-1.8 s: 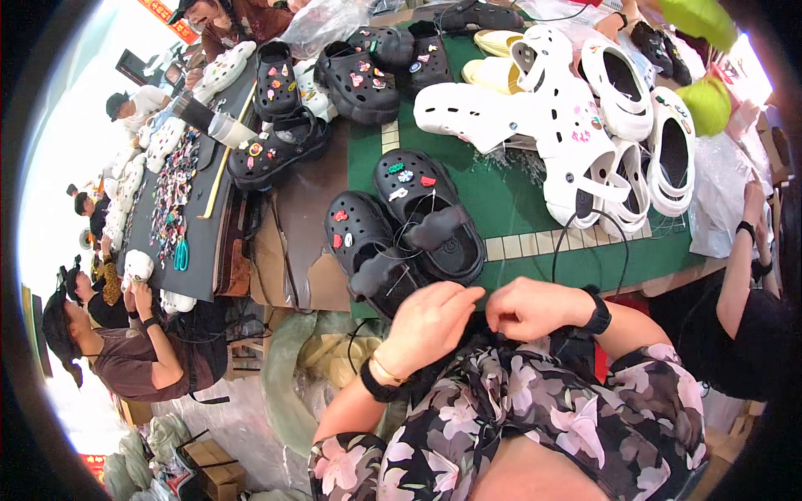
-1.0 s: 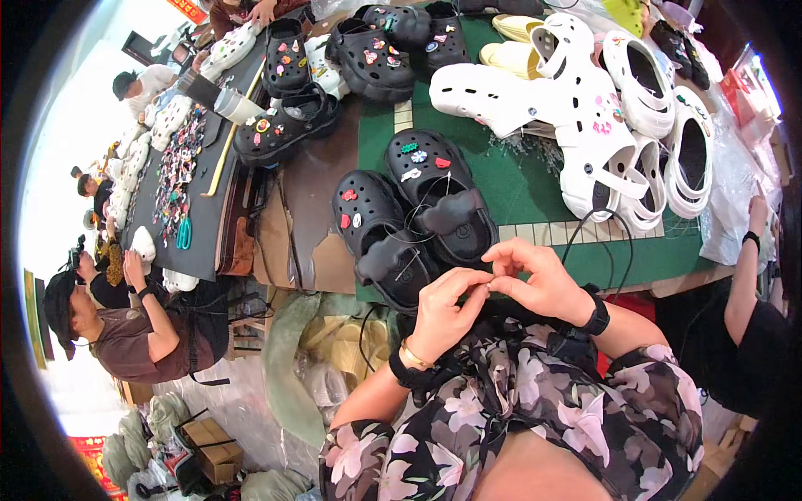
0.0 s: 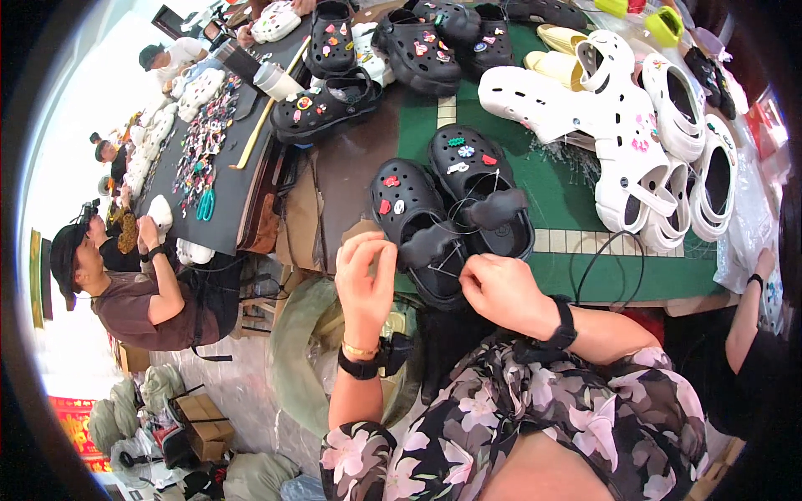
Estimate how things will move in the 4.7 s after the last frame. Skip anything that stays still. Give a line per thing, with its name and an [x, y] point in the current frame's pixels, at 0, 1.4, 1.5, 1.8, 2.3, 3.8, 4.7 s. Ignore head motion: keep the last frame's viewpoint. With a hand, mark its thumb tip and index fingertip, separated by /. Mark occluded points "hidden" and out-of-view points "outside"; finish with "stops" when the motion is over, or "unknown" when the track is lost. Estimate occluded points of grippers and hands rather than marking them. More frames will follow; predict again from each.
thin clear plastic loop fastener: [432, 266] [502, 215] [501, 215] hidden hidden [467, 201] [466, 203]
left hand: [387, 249]/[386, 245] [466, 171]/[467, 170] [477, 174]/[477, 172] [499, 175]/[497, 175] [514, 180]/[510, 174] [450, 201]/[457, 197] [453, 204]/[455, 198]
right hand: [466, 281]/[471, 279] [508, 281]/[510, 273] [508, 279]/[510, 272] [513, 250]/[513, 244] [519, 237]/[516, 231] [485, 203]/[483, 198] [482, 208]/[481, 204]

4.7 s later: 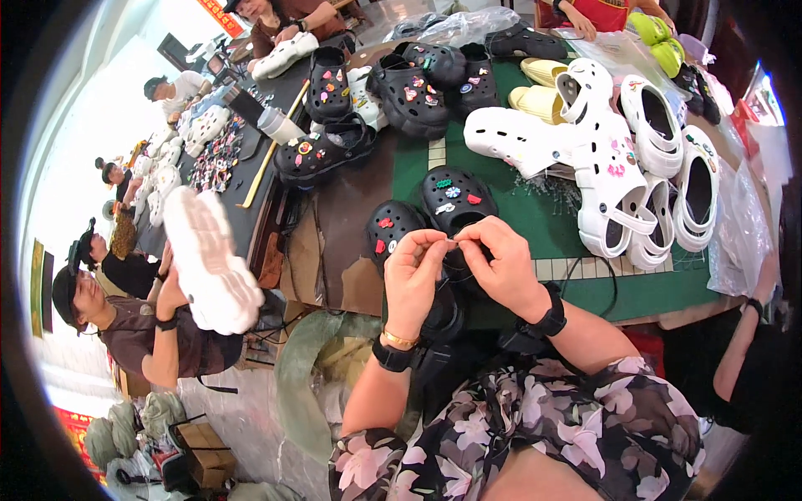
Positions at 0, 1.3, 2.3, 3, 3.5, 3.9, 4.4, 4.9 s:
left hand: [440, 242]/[442, 236] [441, 244]/[443, 236] [445, 245]/[444, 239] [444, 245]/[442, 238] [442, 245]/[441, 238] [438, 248]/[437, 247] [438, 247]/[439, 244] [456, 250]/[449, 243]

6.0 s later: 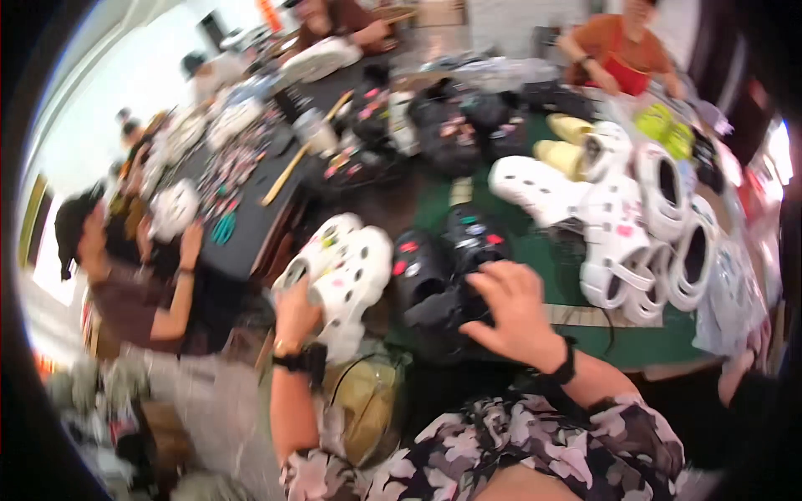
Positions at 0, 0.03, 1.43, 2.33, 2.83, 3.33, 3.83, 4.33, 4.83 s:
black clog with red charms: [424, 288] [425, 290] [658, 157] [644, 171] stops
black clog with green, white and red charms: [480, 257] [480, 256] [688, 172] [682, 189] [698, 179] stops
white clog with green and yellow charms: [316, 257] [314, 256] [386, 272] [415, 266] [417, 274] stops
white clog with pink and round charms: [355, 286] [354, 287] [447, 274] [477, 270] stops
left hand: [317, 296]/[308, 275] [320, 297]/[313, 277] [423, 278]/[405, 281] [459, 275]/[443, 276] [442, 313]/[437, 297] [460, 304]/[457, 269] [462, 294]/[456, 274] [478, 289]/[467, 279] [472, 296]/[466, 276]
right hand: [473, 324]/[481, 289] [464, 327]/[474, 287] [694, 144]/[695, 123] [686, 193]/[680, 151] [499, 318]/[498, 299] [468, 275]/[472, 274] [536, 237]/[526, 225] [535, 238]/[533, 235] [537, 340]/[537, 340]

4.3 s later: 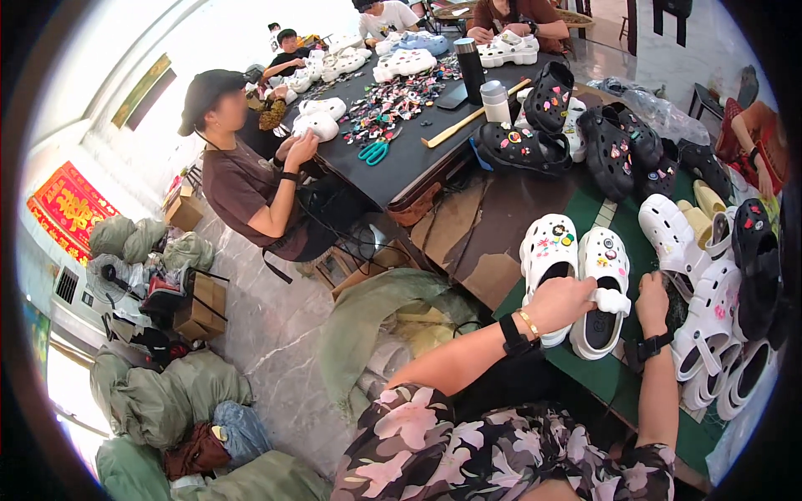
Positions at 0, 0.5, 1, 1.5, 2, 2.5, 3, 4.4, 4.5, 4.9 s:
thin clear plastic loop fastener: hidden hidden [596, 355] [594, 352] [564, 328] [555, 323] hidden hidden hidden hidden
left hand: [591, 306]/[585, 293] [584, 309]/[588, 289] [595, 361]/[606, 349] [588, 347]/[590, 346] [537, 299]/[541, 287] [525, 286]/[527, 282] [536, 298]/[551, 290] [550, 304]/[550, 303] [551, 303]/[550, 303] [558, 295]/[560, 290]
right hand: [646, 286]/[645, 283] [612, 376]/[611, 377] [606, 356]/[612, 351] [601, 354]/[597, 352] [594, 365]/[595, 365] [583, 364]/[586, 367] [578, 340]/[582, 344] [570, 323]/[572, 326] [570, 324]/[571, 327] [601, 335]/[604, 337]

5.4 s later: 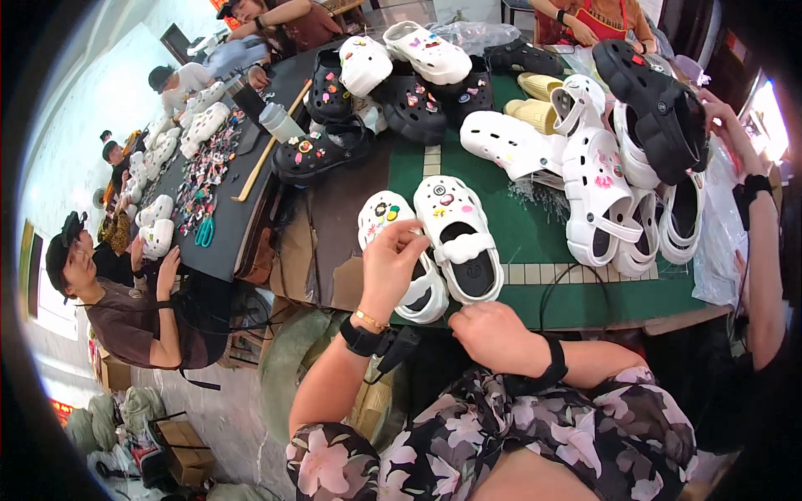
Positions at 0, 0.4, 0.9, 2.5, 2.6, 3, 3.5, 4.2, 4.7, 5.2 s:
thin clear plastic loop fastener: [436, 269] [457, 244] hidden hidden hidden [430, 238] [425, 246] [426, 251] stops
left hand: [425, 240]/[422, 230] [427, 203]/[435, 201] [468, 217]/[469, 222] [456, 255]/[461, 251] [449, 251]/[455, 247] [409, 246]/[419, 239] [414, 251]/[419, 239] [413, 251]/[423, 250] [411, 251]/[421, 261] [416, 254]/[424, 265]
right hand: [463, 333]/[465, 331] [491, 296]/[495, 295] [479, 327]/[482, 322] [460, 225]/[456, 228] [458, 225]/[454, 227] [448, 234]/[441, 232] [434, 252]/[432, 247] [436, 253]/[432, 249] unknown

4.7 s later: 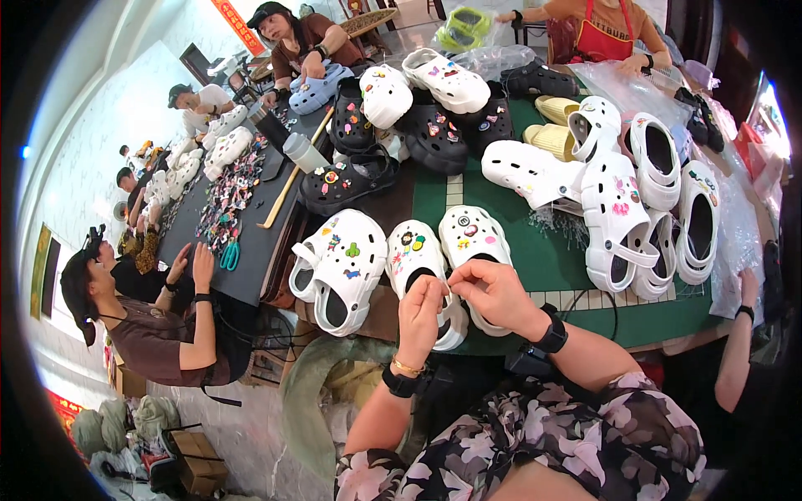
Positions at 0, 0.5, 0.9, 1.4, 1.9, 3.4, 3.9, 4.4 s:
thin clear plastic loop fastener: [447, 283] [450, 284] [449, 285] [459, 285] [459, 278] [465, 265] [458, 277] hidden
left hand: [435, 282]/[445, 292] [440, 285]/[448, 296] [439, 286]/[447, 299] [455, 297]/[456, 300] [457, 286]/[457, 280] [455, 285]/[458, 271] [456, 292]/[454, 291] [351, 291]/[332, 272]

